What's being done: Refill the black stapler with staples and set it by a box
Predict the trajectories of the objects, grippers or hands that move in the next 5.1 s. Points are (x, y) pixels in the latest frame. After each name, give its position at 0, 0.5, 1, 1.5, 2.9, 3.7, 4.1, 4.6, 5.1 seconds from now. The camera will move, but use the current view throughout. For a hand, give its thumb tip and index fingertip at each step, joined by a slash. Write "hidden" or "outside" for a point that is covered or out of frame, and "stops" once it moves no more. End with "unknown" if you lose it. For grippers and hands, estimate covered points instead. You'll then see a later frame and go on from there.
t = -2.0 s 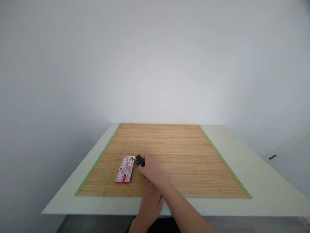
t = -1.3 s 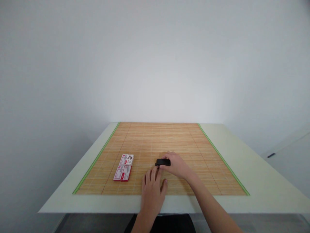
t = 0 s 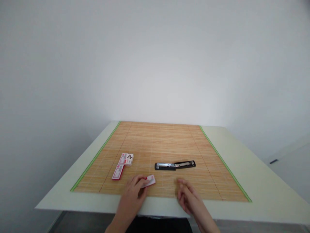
black stapler: (175, 166) (175, 166) (175, 166) (175, 166) (175, 166) (175, 167) (174, 171) (174, 171) (171, 172)
red and white staple box with red logo: (149, 181) (170, 182) (169, 183) (162, 182) (173, 183) stops
left hand: (145, 187)/(150, 183) (166, 188)/(169, 172) (161, 188)/(162, 181) (159, 188)/(160, 181) (163, 189)/(165, 178) (159, 172)/(159, 166) (161, 178)/(161, 172) stops
right hand: (181, 183)/(179, 181) (181, 181)/(176, 187) (174, 189)/(171, 177) (166, 183)/(165, 183) (182, 180)/(179, 175) (175, 181)/(173, 180) (168, 172)/(166, 172) (166, 173)/(164, 174) (169, 172)/(169, 177)

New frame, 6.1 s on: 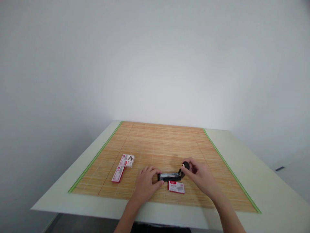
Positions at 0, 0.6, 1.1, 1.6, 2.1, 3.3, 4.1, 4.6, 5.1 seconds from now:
black stapler: (173, 175) (166, 175) (178, 172) (181, 172) (180, 176) stops
red and white staple box with red logo: (176, 187) (176, 187) (176, 187) (176, 187) (172, 183) (163, 180) (166, 184) (169, 185) (172, 184)
left hand: (163, 182)/(162, 175) (164, 182)/(162, 174) (162, 178)/(163, 169) (177, 194)/(175, 171) (172, 194)/(172, 175) (170, 188)/(158, 177) (172, 199)/(162, 189) (171, 199)/(170, 177) (177, 198)/(174, 176)
right hand: (183, 168)/(183, 167) (165, 179)/(160, 174) (178, 175)/(176, 170) (180, 172)/(180, 171) (182, 178)/(180, 174) (181, 180)/(180, 176) (181, 179)/(180, 176) (181, 179)/(180, 176) (181, 180)/(179, 181)

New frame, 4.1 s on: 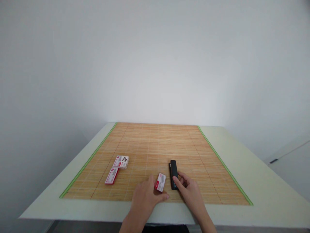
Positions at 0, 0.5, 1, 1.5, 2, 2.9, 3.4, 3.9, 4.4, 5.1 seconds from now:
red and white staple box with red logo: (160, 183) (163, 183) (166, 182) (167, 182) (167, 182) hidden hidden hidden hidden hidden
red staple box with white label: (118, 162) (118, 162) (118, 162) (118, 162) (116, 157) (167, 180) (168, 180) (168, 180) (168, 180) hidden
red staple box with white label: (112, 176) (112, 176) (112, 176) (112, 176) (112, 176) (112, 176) (112, 176) (114, 176) (163, 178) (167, 178)
left hand: (166, 197)/(156, 188) (165, 197)/(164, 176) (171, 196)/(168, 174) (114, 170)/(111, 162) (124, 158)/(118, 152) (168, 190)/(170, 174) (159, 189)/(155, 166) (114, 182)/(116, 168) (165, 189)/(163, 170) (170, 192)/(169, 172)

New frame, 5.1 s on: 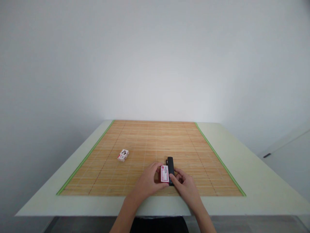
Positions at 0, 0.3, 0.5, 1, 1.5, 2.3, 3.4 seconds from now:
small white box with black picture: (124, 155) (124, 155) (124, 155) (124, 155) (124, 155) (163, 161) (168, 160)
left hand: (167, 186)/(166, 167) (168, 189)/(166, 166) (167, 186)/(166, 168) (168, 191)/(165, 167) (122, 152)/(122, 150) (161, 158)/(161, 157) (174, 174)/(167, 161)
right hand: (171, 175)/(171, 170) (172, 174)/(171, 170) (171, 174)/(171, 170) (171, 174)/(171, 170) (178, 173)/(176, 165) (170, 186)/(173, 168) (176, 185)/(176, 168)

